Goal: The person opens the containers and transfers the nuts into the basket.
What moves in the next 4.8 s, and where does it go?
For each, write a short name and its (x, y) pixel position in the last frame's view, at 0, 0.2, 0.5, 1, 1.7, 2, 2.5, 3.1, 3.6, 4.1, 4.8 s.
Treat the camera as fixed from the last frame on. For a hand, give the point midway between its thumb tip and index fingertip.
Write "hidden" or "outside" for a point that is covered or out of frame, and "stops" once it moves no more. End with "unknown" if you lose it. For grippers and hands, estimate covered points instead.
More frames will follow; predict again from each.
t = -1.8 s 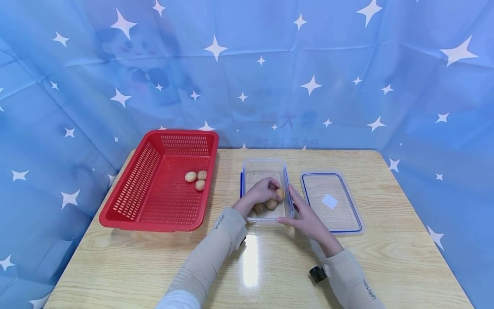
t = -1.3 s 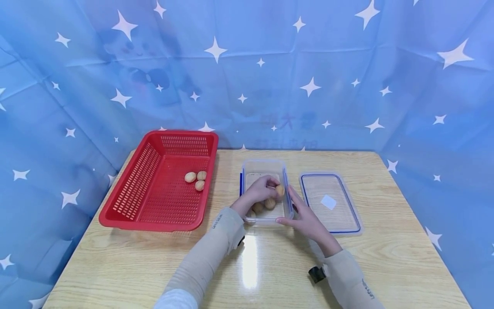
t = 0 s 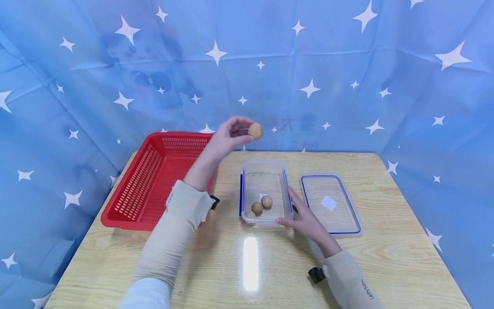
brown walnut: (255, 130) (238, 127) (214, 125) (195, 141) (184, 164) (181, 170) (183, 178) stops
left hand: (260, 130) (242, 125) (218, 124) (198, 140) (190, 164) (187, 170) (189, 176) (187, 172) (185, 161) (189, 145) (206, 130)

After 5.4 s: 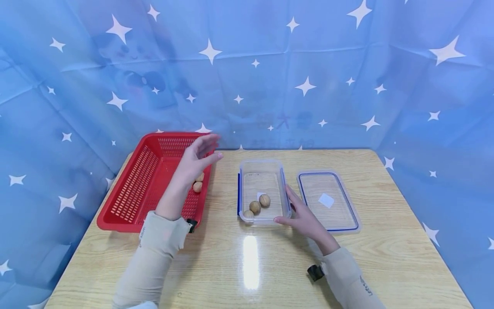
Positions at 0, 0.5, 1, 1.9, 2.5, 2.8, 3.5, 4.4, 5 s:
light tan walnut: (265, 200) (265, 200) (265, 200) (276, 206) (278, 206) (279, 205) (281, 190) (251, 137) (201, 122)
left hand: (225, 144) (253, 169) (275, 186) (284, 203) (287, 206) (288, 205) (288, 186) (257, 135) (206, 120)

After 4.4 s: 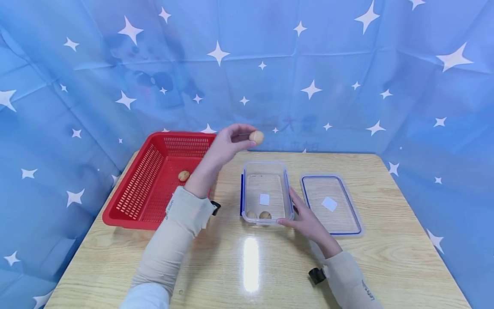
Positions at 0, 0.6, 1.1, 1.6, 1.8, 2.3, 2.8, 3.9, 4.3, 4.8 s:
light tan walnut: (256, 137) (207, 122) (189, 135) (180, 149) (176, 154) (179, 166) (184, 171) stops
left hand: (262, 136) (212, 120) (192, 132) (184, 147) (181, 152) (185, 165) (188, 169) (191, 141) (195, 130) (211, 129)

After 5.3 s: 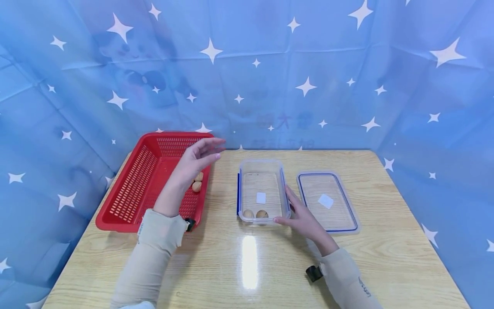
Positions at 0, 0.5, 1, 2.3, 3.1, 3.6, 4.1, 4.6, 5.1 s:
darker brown walnut: (262, 215) (262, 215) (262, 215) hidden (277, 213) (279, 213) (279, 207) (275, 179) (253, 147)
left hand: (228, 147) (247, 163) (265, 183) (284, 210) (285, 214) (285, 213) (286, 205) (281, 176) (257, 145)

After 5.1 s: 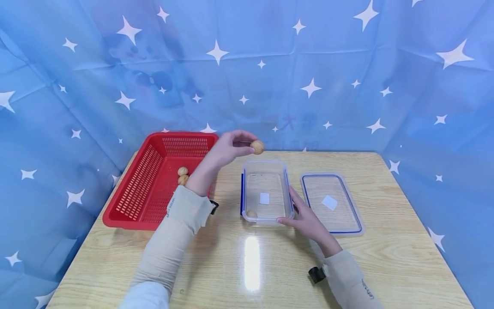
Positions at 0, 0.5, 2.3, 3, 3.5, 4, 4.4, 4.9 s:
darker brown walnut: (257, 147) (216, 134) hidden (178, 176) stops
left hand: (262, 145) (220, 132) unknown

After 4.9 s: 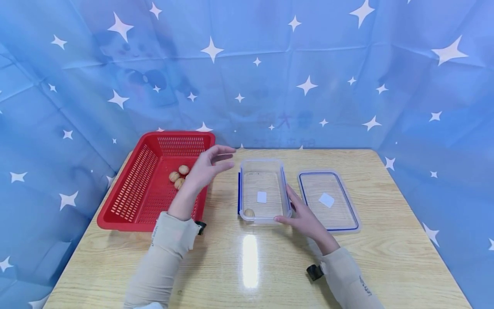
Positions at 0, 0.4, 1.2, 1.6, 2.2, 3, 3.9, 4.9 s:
pale walnut: (249, 213) (249, 213) hidden hidden (279, 213) (280, 208) (257, 147) (165, 147)
left hand: (240, 156) (262, 175) (280, 200) (279, 211) (286, 214) (287, 207) (263, 146) (170, 146)

